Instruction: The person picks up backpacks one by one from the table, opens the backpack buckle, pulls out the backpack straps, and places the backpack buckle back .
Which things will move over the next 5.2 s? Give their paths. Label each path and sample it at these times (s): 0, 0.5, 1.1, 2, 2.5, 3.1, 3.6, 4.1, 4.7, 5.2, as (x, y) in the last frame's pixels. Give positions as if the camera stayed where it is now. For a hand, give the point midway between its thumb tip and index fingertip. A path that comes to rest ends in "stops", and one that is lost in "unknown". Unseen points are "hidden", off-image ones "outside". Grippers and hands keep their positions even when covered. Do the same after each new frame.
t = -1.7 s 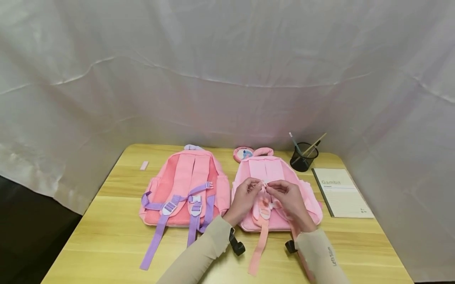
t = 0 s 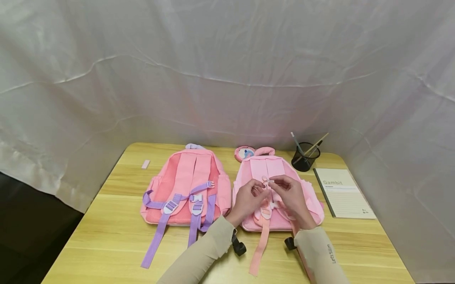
peach backpack chest strap with buckle: (267, 186) (268, 186) (268, 185) (268, 185) (269, 186) (275, 183) (285, 184) (288, 187) (289, 192) (289, 194)
left hand: (268, 189) (268, 192) (268, 192) (267, 193) (267, 194) (263, 197) (262, 200) stops
right hand: (271, 181) (271, 180) (272, 179) (272, 179) (272, 179) (282, 176) (293, 175) (298, 179) (302, 185) (301, 189)

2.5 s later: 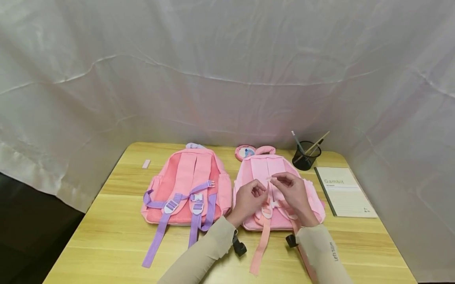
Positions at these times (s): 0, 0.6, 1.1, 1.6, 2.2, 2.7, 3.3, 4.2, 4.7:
peach backpack chest strap with buckle: (269, 185) (276, 183) (285, 183) (288, 186) (290, 191) (290, 193) stops
left hand: (268, 193) (264, 197) stops
right hand: (273, 178) (282, 176) (294, 174) (299, 178) (302, 184) (301, 188) stops

